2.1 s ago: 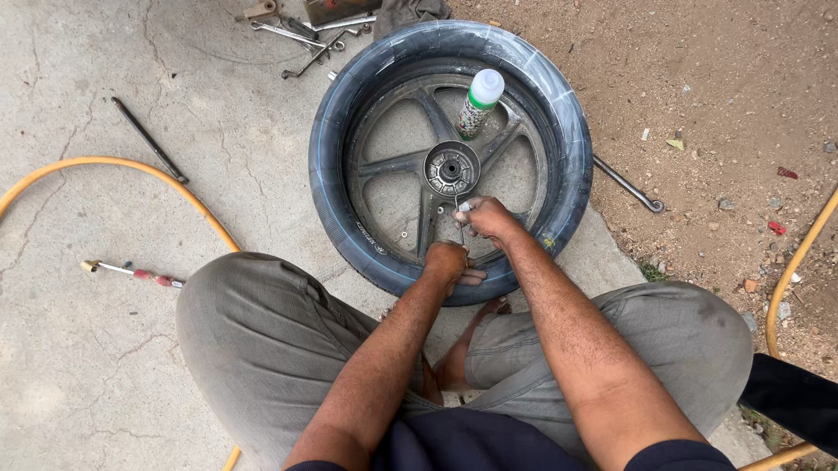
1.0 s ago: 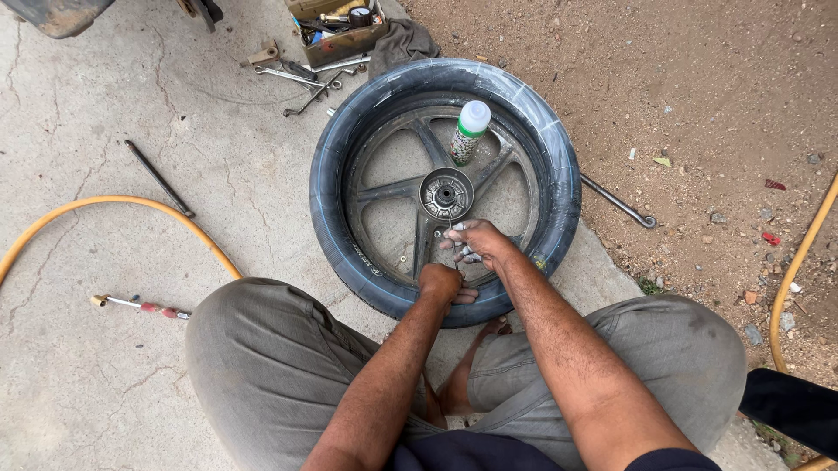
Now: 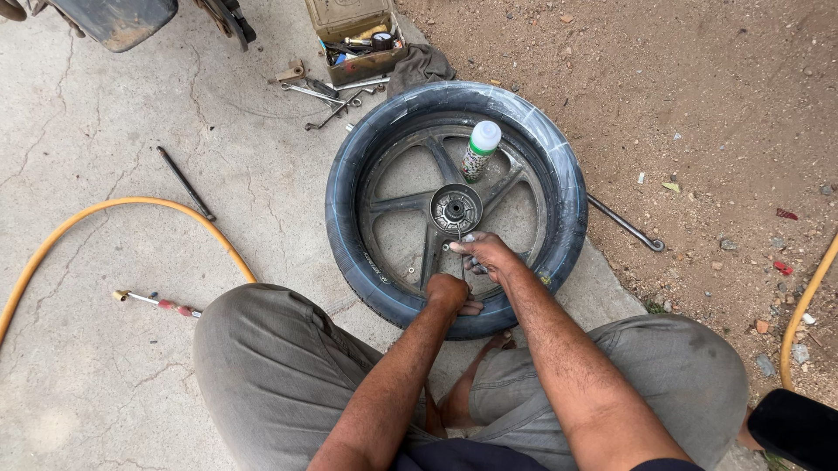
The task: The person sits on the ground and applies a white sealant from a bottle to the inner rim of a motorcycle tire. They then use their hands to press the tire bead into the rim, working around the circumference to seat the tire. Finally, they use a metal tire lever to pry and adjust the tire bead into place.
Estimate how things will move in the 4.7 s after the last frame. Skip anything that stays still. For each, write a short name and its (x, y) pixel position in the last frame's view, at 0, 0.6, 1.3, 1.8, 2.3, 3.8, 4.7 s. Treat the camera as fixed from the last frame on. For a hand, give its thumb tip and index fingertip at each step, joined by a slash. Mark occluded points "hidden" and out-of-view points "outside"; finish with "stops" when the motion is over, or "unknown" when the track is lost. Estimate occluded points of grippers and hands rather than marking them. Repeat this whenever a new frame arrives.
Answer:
green and white powder bottle: (479, 152) (479, 152) (479, 152) (479, 152) (485, 171) (383, 141) (595, 217)
thin L-shaped metal key: (462, 255) (461, 260) (431, 226) (300, 241) (304, 240) (311, 230) (311, 230)
left hand: (467, 282)/(471, 291) (469, 286)/(472, 301) (446, 270)/(434, 265) (325, 275)/(319, 276) (313, 258)/(298, 274) (326, 194)/(344, 204) (353, 181)/(356, 208)
right hand: (452, 246)/(458, 246) (457, 249)/(455, 249) (446, 217)/(444, 220) (510, 168)/(519, 151) (495, 180)/(504, 169) (369, 161)/(386, 150) (574, 233)/(604, 218)

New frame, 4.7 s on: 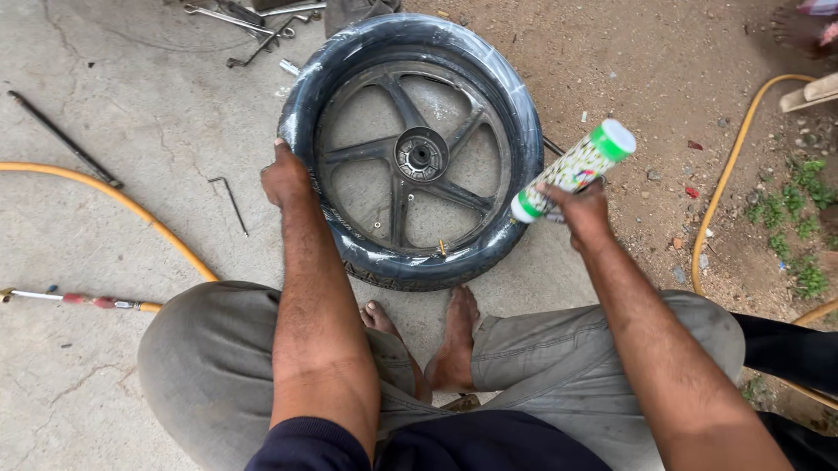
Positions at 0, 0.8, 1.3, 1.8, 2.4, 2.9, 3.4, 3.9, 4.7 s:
black rubber inner tube: (411, 149) (415, 146) (414, 156) (420, 172) (435, 134) (425, 147) (405, 151) (410, 141) outside
green and white powder bottle: (574, 171) (606, 161) (568, 234) (592, 210) stops
left hand: (280, 137)/(286, 170) (272, 141)/(288, 157) (280, 151)/(290, 168) (283, 147)/(286, 172) (231, 131)/(260, 167) (303, 143)/(277, 166) (318, 173)/(266, 157) (321, 164)/(269, 148) outside
right hand: (543, 187)/(567, 168) (597, 150)/(590, 160) (576, 243)/(589, 235) (533, 134)/(552, 137) (274, 152)/(269, 121) (360, 276)/(349, 233) (436, 287)/(435, 243) (494, 215)/(501, 181) outside

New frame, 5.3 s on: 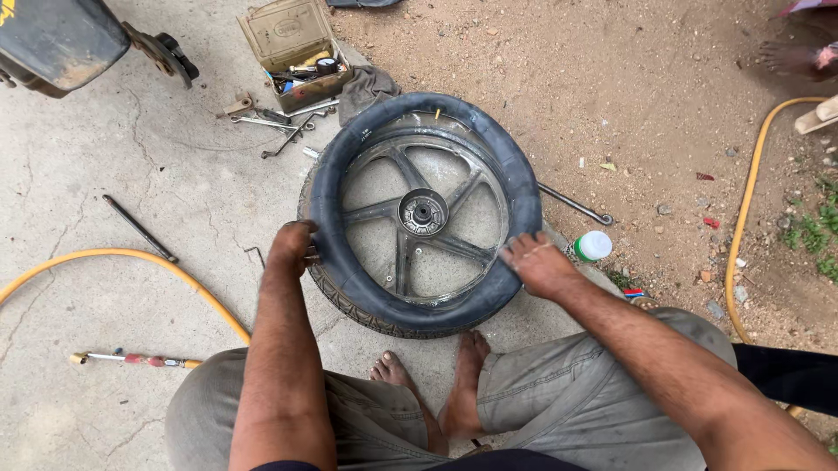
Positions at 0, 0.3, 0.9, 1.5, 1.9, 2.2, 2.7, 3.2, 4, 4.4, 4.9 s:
black rubber inner tube: (426, 209) (413, 214) (410, 221) (415, 222) (416, 222) (423, 225) (422, 216) (416, 219) (408, 206) stops
green and white powder bottle: (588, 247) (588, 247) (591, 256) (587, 176) (481, 74) (398, 106) (418, 253) (595, 203) (608, 273) (599, 284) (608, 285)
left hand: (314, 225)/(313, 224) (335, 236)/(295, 226) (335, 247)/(294, 247) (315, 218)/(301, 231) (307, 228)/(293, 244) (296, 223)/(291, 240) (293, 207)/(287, 223) (315, 207)/(302, 220) (309, 219)/(292, 233) (314, 222)/(293, 236) (319, 241)/(299, 254)
right hand: (526, 270)/(506, 249) (518, 286)/(502, 257) (576, 254)/(587, 254) (562, 179)/(600, 173) (457, 84)/(495, 75) (378, 116)/(405, 104) (408, 272)/(419, 251) (577, 202)/(591, 199) (611, 279)/(628, 271) (611, 293)/(624, 281) (497, 256)/(500, 225)

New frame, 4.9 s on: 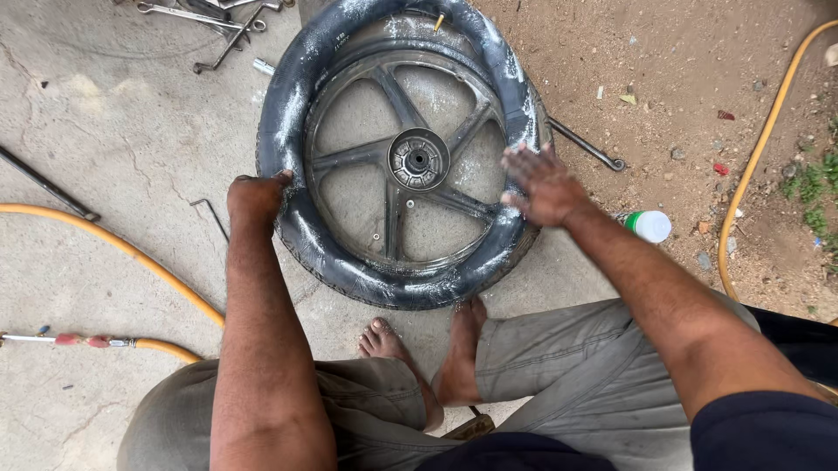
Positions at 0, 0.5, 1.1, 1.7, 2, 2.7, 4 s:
black rubber inner tube: (398, 137) (400, 139) (391, 132) (387, 150) (384, 153) (415, 165) (421, 140)
five-spoke motorcycle wheel with tire: (418, 160) (418, 160) (418, 160) (418, 160) (418, 160) (420, 179) (426, 164)
left hand: (292, 175)/(267, 190) (283, 162)/(268, 186) (277, 166)/(230, 176) (293, 200)/(228, 191) (290, 191)/(224, 176) (307, 176)/(251, 185) (318, 166)/(256, 142)
right hand: (504, 194)/(508, 156) (317, 256)/(324, 209) (255, 148)/(240, 109) (470, 97)/(482, 52) (489, 208)/(483, 172) (369, 310)/(382, 261) (407, 216)/(400, 227)

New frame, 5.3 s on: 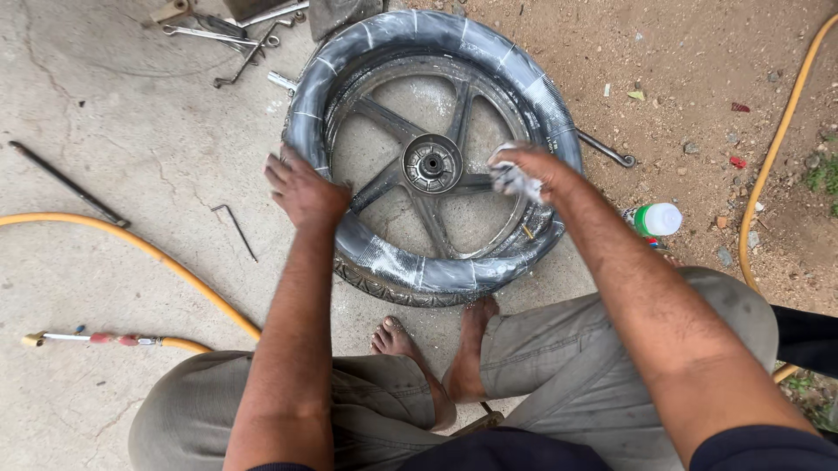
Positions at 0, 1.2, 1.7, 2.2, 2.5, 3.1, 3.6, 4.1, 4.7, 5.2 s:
black rubber inner tube: (432, 152) (400, 147) (400, 139) (402, 135) (406, 136) (404, 143) stops
left hand: (349, 186)/(279, 141) (490, 234)/(493, 231) (468, 241)/(463, 228) (470, 235)/(444, 203) (476, 239)/(451, 200) (478, 238)/(448, 200) stops
right hand: (490, 161)/(493, 162) (497, 187)/(489, 186) (499, 203)/(482, 192) (475, 203)/(464, 197) (470, 209)/(460, 202) (472, 218)/(474, 205) (474, 224)/(470, 206) (473, 223)/(469, 208) (471, 226)/(470, 212) (487, 214)/(480, 206)

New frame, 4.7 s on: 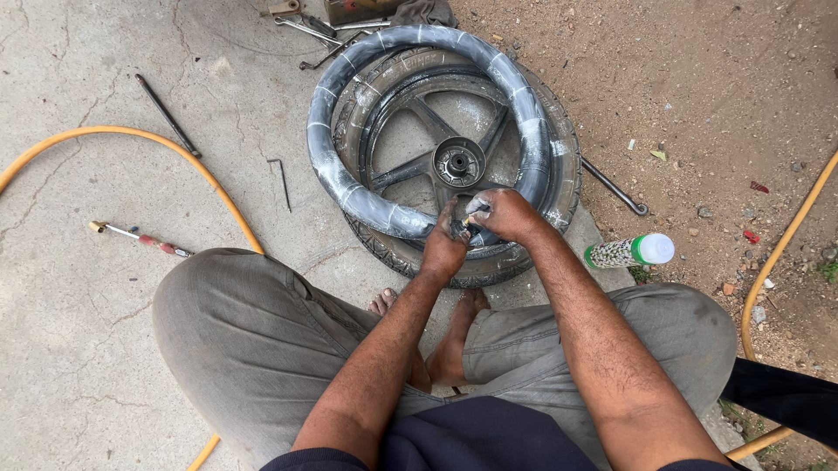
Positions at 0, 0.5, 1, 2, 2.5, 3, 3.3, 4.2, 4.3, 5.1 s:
left hand: (471, 236)/(454, 198) (469, 237)/(452, 196) (470, 236)/(455, 194) (471, 243)/(453, 202) (472, 244)/(453, 200) (469, 243)/(450, 203) (464, 251)/(443, 206) (465, 252)/(444, 209) (464, 252)/(443, 210) (405, 186)/(386, 175)
right hand: (470, 220)/(473, 211) (486, 214)/(482, 208) (488, 223)/(480, 214) (482, 224)/(476, 211) (471, 235)/(471, 217) (463, 230)/(474, 217) (463, 231)/(472, 222) (462, 236)/(473, 232) (462, 237)/(472, 235) (519, 161)/(535, 158)

